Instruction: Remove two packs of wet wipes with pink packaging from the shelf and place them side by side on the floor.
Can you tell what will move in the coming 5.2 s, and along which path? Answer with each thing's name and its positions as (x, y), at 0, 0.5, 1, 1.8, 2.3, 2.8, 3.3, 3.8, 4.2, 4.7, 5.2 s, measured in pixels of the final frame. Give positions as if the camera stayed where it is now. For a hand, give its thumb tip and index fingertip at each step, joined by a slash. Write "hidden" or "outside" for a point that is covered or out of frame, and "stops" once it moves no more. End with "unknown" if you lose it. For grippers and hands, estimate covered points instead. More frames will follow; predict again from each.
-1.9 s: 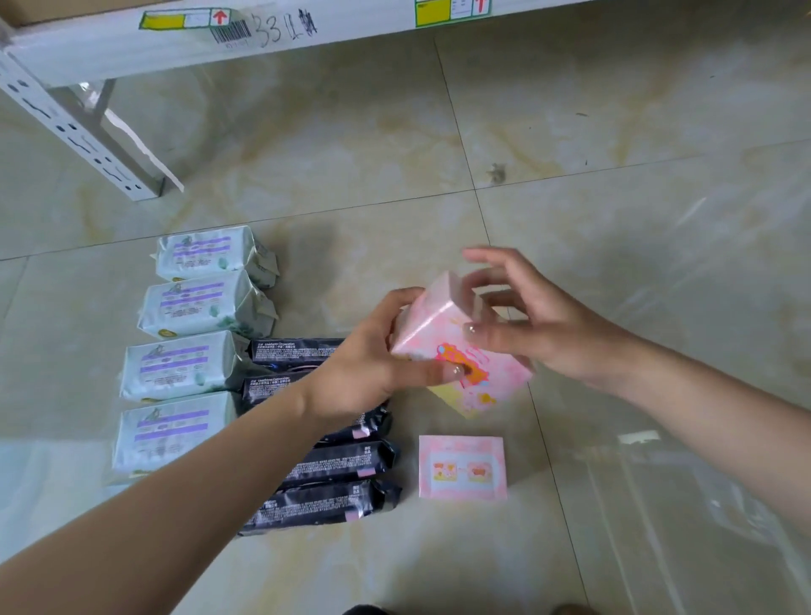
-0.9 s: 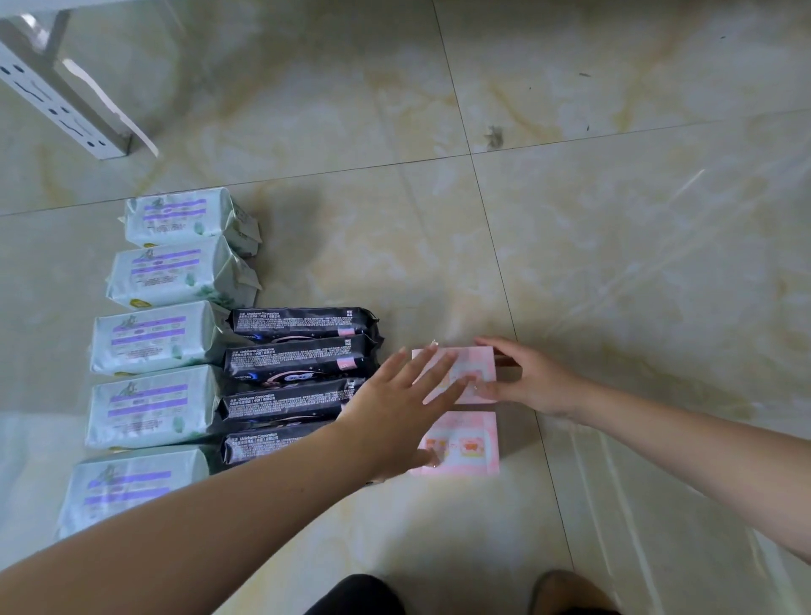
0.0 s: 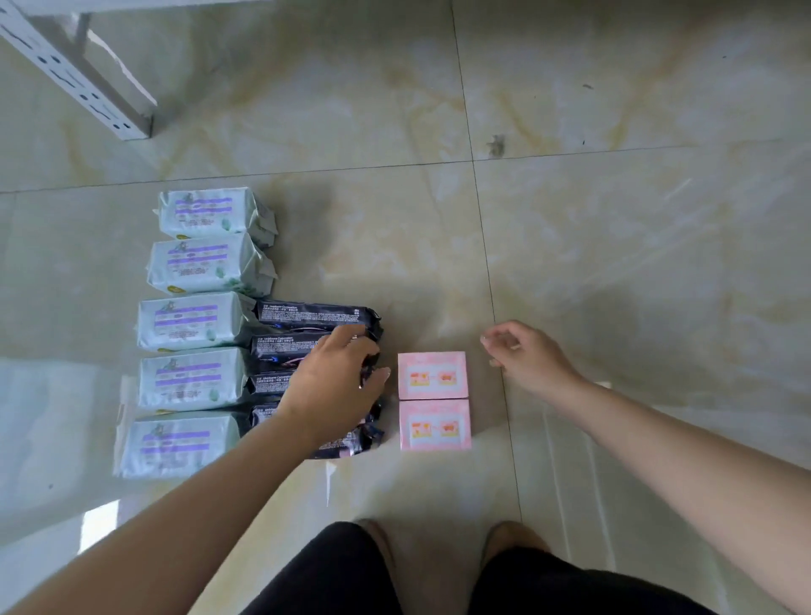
left hand: (386, 363)/(378, 342) (58, 350)/(74, 356) unknown
right hand: (480, 338)/(482, 340) (621, 288)/(610, 314) unknown

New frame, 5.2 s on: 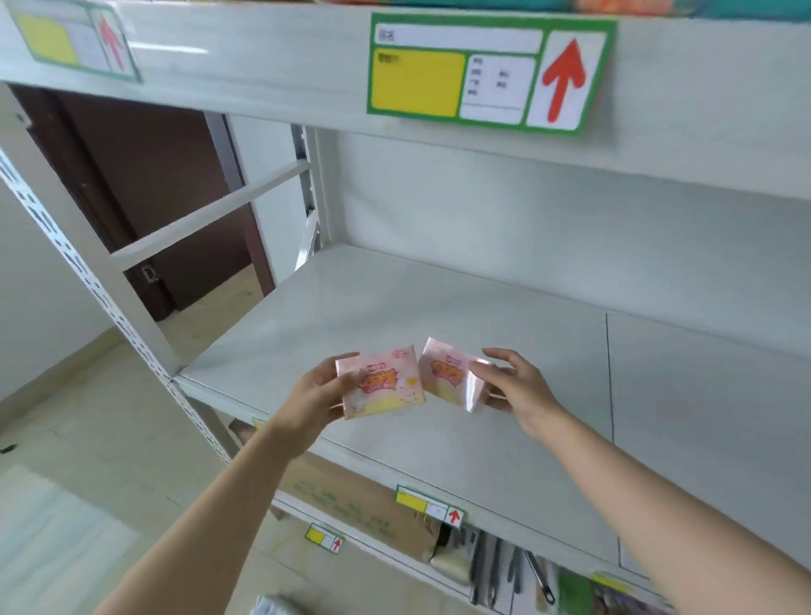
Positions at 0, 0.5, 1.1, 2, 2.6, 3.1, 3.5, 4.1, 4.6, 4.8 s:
pink wet wipes pack: (452, 374) (612, 596) outside outside outside outside outside outside outside outside
pink wet wipes pack: (380, 382) (480, 566) outside outside outside outside outside outside outside outside
left hand: (367, 378)/(367, 362) (495, 599)/(486, 555) outside outside outside outside outside outside outside outside
right hand: (469, 366)/(479, 354) (657, 592)/(653, 559) outside outside outside outside outside outside outside outside

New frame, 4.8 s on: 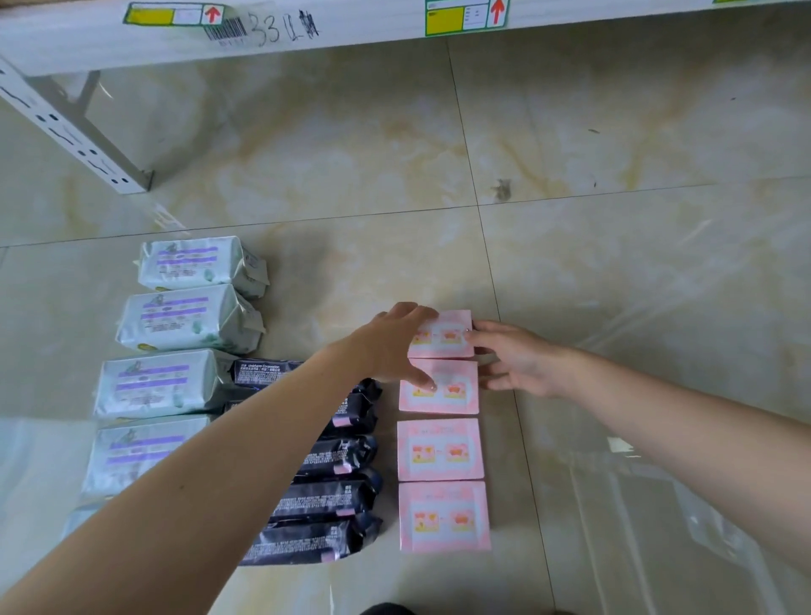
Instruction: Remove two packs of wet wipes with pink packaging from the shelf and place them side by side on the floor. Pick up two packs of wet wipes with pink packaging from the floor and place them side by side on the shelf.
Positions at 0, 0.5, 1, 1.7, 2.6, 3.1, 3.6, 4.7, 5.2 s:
pink wet wipes pack: (444, 516) (444, 516) (444, 516) (467, 522) hidden hidden hidden hidden hidden
pink wet wipes pack: (440, 449) (440, 449) (440, 449) (447, 452) (543, 137) hidden hidden hidden hidden
left hand: (434, 385)/(437, 310) (433, 365)/(430, 295) (476, 451)/(444, 393) (462, 473)/(417, 415) (401, 376)/(436, 203) unknown
right hand: (460, 336)/(449, 330) (467, 351)/(473, 330) (506, 439)/(505, 431) (476, 452)/(464, 450) (711, 200)/(616, 137) unknown

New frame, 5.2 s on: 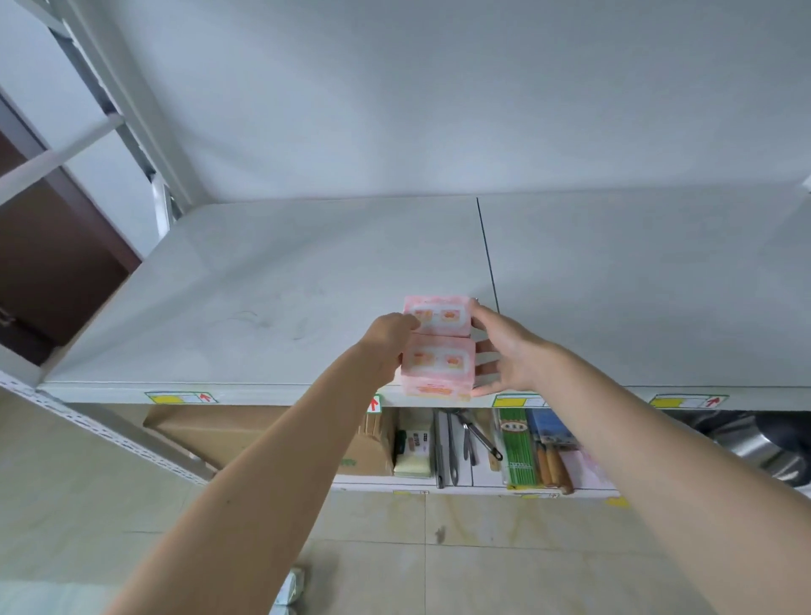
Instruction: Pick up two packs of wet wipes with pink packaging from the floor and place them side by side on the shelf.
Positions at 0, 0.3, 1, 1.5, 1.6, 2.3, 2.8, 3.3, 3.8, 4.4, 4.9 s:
pink wet wipes pack: (438, 363) (440, 349) (451, 328) (457, 288) (457, 285) (455, 276) stops
pink wet wipes pack: (438, 316) (440, 303) (450, 285) (452, 249) (453, 247) (453, 240) stops
left hand: (413, 328)/(422, 329) (418, 316)/(428, 314) (431, 347)/(435, 286) (434, 303)/(438, 251) (437, 299)/(439, 247) (445, 299)/(435, 236) (405, 324)/(405, 316) (381, 557)/(388, 556) outside outside outside
right hand: (463, 300)/(448, 336) (468, 287)/(450, 320) (465, 342)/(467, 285) (472, 294)/(468, 248) (473, 290)/(470, 244) (468, 285)/(468, 235) (480, 335)/(482, 310) (470, 566)/(471, 524) outside outside outside

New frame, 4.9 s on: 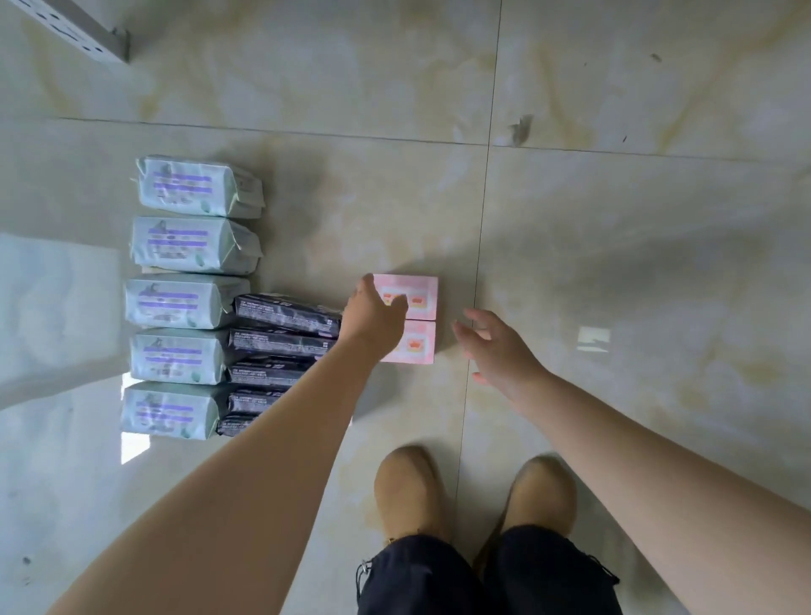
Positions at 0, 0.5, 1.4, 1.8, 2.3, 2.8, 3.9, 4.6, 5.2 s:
pink wet wipes pack: (411, 342) (415, 342) (437, 341) (487, 307) hidden hidden hidden hidden hidden
pink wet wipes pack: (409, 297) (421, 296) (432, 294) (484, 222) hidden hidden hidden hidden hidden
left hand: (398, 291)/(370, 272) (398, 294)/(389, 291) (415, 312)/(410, 307) (446, 255)/(428, 237) unknown
right hand: (453, 318)/(460, 307) (443, 301)/(453, 298) (456, 303)/(446, 303) (514, 244)/(504, 231) unknown

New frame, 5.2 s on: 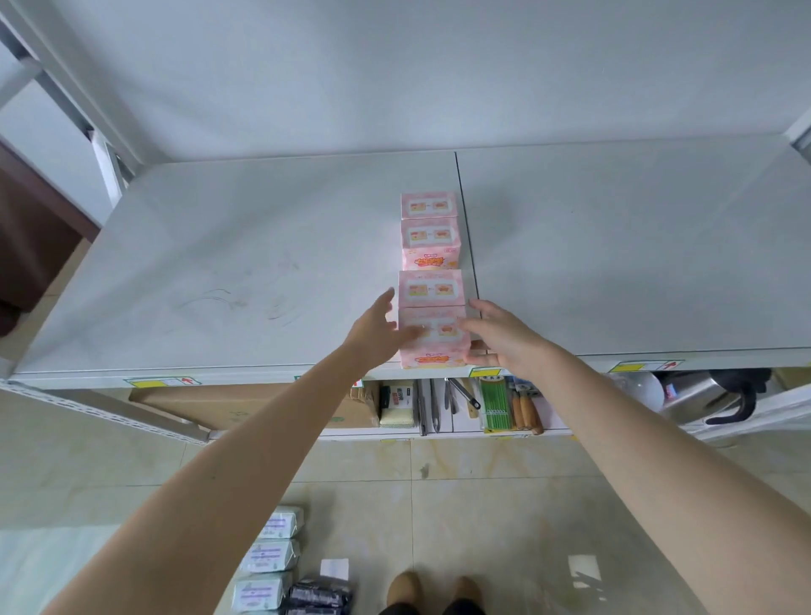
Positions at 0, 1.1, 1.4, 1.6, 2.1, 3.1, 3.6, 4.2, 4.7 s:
pink wet wipes pack: (433, 336) (439, 317) (439, 317) (439, 317) (439, 317) (439, 317) hidden hidden hidden
pink wet wipes pack: (431, 288) (434, 269) (434, 269) (434, 269) (434, 269) (434, 269) hidden hidden hidden
left hand: (423, 330)/(397, 291) (406, 336)/(402, 303) (378, 354)/(378, 347) (361, 383)/(363, 382) (324, 543)/(329, 547) outside outside outside outside
right hand: (451, 324)/(457, 304) (465, 335)/(468, 287) (454, 356)/(464, 325) (452, 391)/(459, 366) (464, 558)/(467, 524) outside outside outside outside

